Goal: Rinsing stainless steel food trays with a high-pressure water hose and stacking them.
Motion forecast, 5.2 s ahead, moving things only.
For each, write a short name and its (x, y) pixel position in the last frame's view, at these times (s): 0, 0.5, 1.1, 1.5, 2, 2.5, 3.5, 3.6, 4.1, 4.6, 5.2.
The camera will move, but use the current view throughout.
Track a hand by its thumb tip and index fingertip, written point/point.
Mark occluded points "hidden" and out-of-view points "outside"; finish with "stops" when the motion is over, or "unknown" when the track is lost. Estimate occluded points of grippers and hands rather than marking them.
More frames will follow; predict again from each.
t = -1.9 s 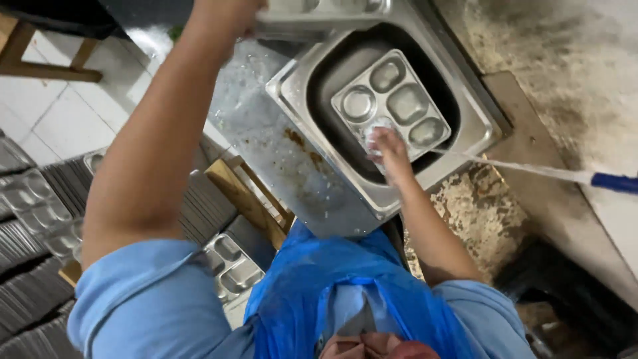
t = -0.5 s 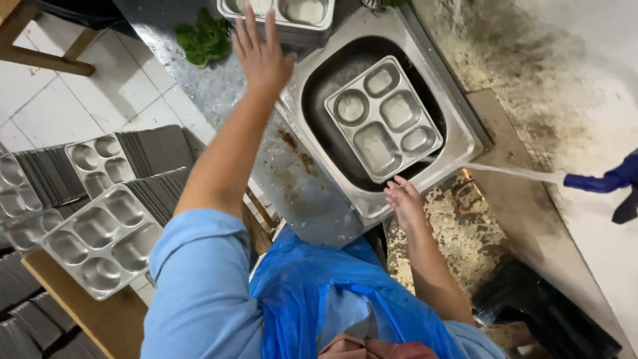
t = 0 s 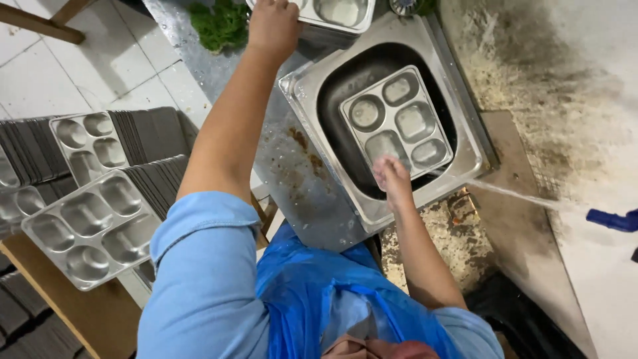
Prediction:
stack of steel compartment trays: (317, 10) outside outside outside (393, 101) (392, 126) stops
stack of steel compartment trays: hidden hidden hidden hidden (306, 4) (306, 4) (306, 4) outside outside (295, 9) (291, 120)
left hand: (304, 26)/(291, 20) (263, 1)/(253, 3) outside outside (331, 157)/(321, 143) (364, 185)/(365, 177) (299, 181)/(260, 143) (297, 177)/(257, 142) (297, 183)/(260, 145) (287, 175)/(257, 140) (239, 136)/(225, 122)
right hand: (383, 160)/(381, 156) (350, 15)/(361, 19) (345, 14)/(352, 17) (365, 2)/outside (414, 177)/(430, 146) (437, 165)/(451, 153) (347, 30)/(361, 29) (334, 14)/(346, 15) (335, 25)/(342, 29) (309, 85)/(315, 86) (305, 190)/(313, 169)

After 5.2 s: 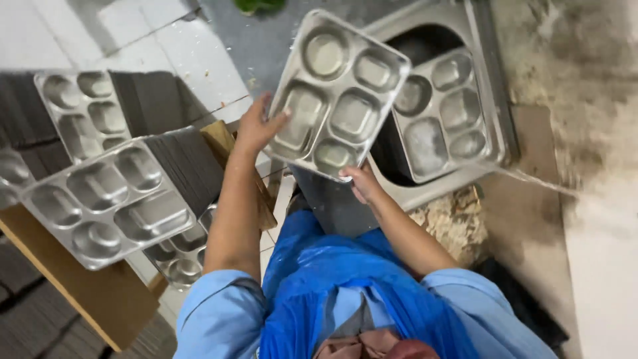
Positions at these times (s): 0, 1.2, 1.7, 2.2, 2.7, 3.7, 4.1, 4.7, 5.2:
stack of steel compartment trays: (337, 97) (300, 140) (358, 167) (342, 150) (351, 166) (466, 279) (466, 279) (354, 156) (359, 185)
steel compartment trays: hidden (396, 199) (456, 122) (483, 137) (483, 137) (483, 137) hidden hidden hidden
steel compartment trays: hidden hidden (349, 153) (328, 131) (330, 134) (396, 133) (452, 108) stops
left hand: (283, 109)/(264, 93) (333, 202)/(321, 187) (345, 215)/(324, 194) (303, 178)/(287, 173) (299, 176)/(291, 177) (356, 181)/(342, 164) (406, 173)/(396, 156) (302, 142)/(278, 133) (304, 181)/(288, 161)
right hand: (339, 172)/(345, 150) (423, 227)/(430, 205) (481, 156)/(495, 139) (441, 176)/(444, 168) (374, 178)/(385, 166) (447, 192)/(451, 172) (498, 148)/(510, 144) (384, 170)/(401, 158) (375, 199)/(386, 174)

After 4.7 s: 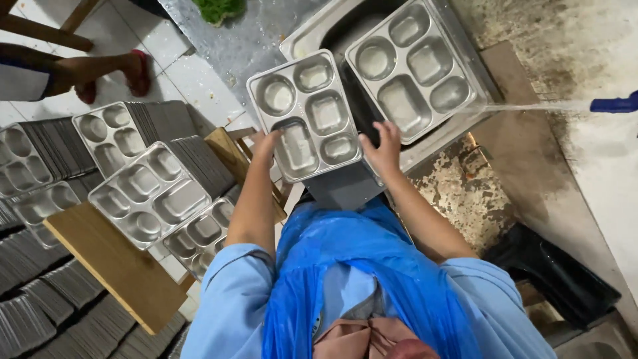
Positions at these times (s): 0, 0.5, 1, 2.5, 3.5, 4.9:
stack of steel compartment trays: (304, 115) (320, 141) (438, 136) (453, 132) stops
steel five-compartment tray: hidden hidden hidden (419, 66) (423, 57) (434, 105)
left hand: (283, 129)/(264, 127) (292, 164)/(278, 150) (353, 145)/(328, 129) (306, 227)/(297, 219) (317, 246)/(307, 239) (305, 250)/(297, 245)
right hand: (360, 138)/(375, 125) (358, 168)/(367, 145) (436, 160)/(450, 133) (452, 116)/(450, 112) (452, 113)/(450, 112) (490, 131)/(485, 127)

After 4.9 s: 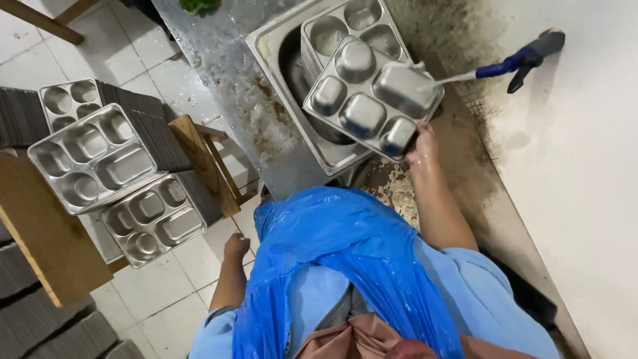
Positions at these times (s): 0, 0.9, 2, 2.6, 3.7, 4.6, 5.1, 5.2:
steel five-compartment tray: (374, 98) (415, 125) (425, 118) (403, 58) (391, 93) (420, 101) (410, 115) (405, 116)
left hand: (248, 237)/(242, 232) (242, 243)/(234, 240) (245, 239)/(237, 236) (244, 246)/(236, 243) (246, 229)/(240, 225) (374, 118)/(373, 108) (370, 128)/(368, 118) (367, 128)/(364, 118)
right hand: (418, 120)/(416, 118) (454, 155)/(448, 157) (449, 154)/(434, 142) (434, 99)/(418, 93) (422, 110)/(429, 112) (416, 155)/(422, 159) (455, 162)/(459, 153) (438, 165)/(428, 160)

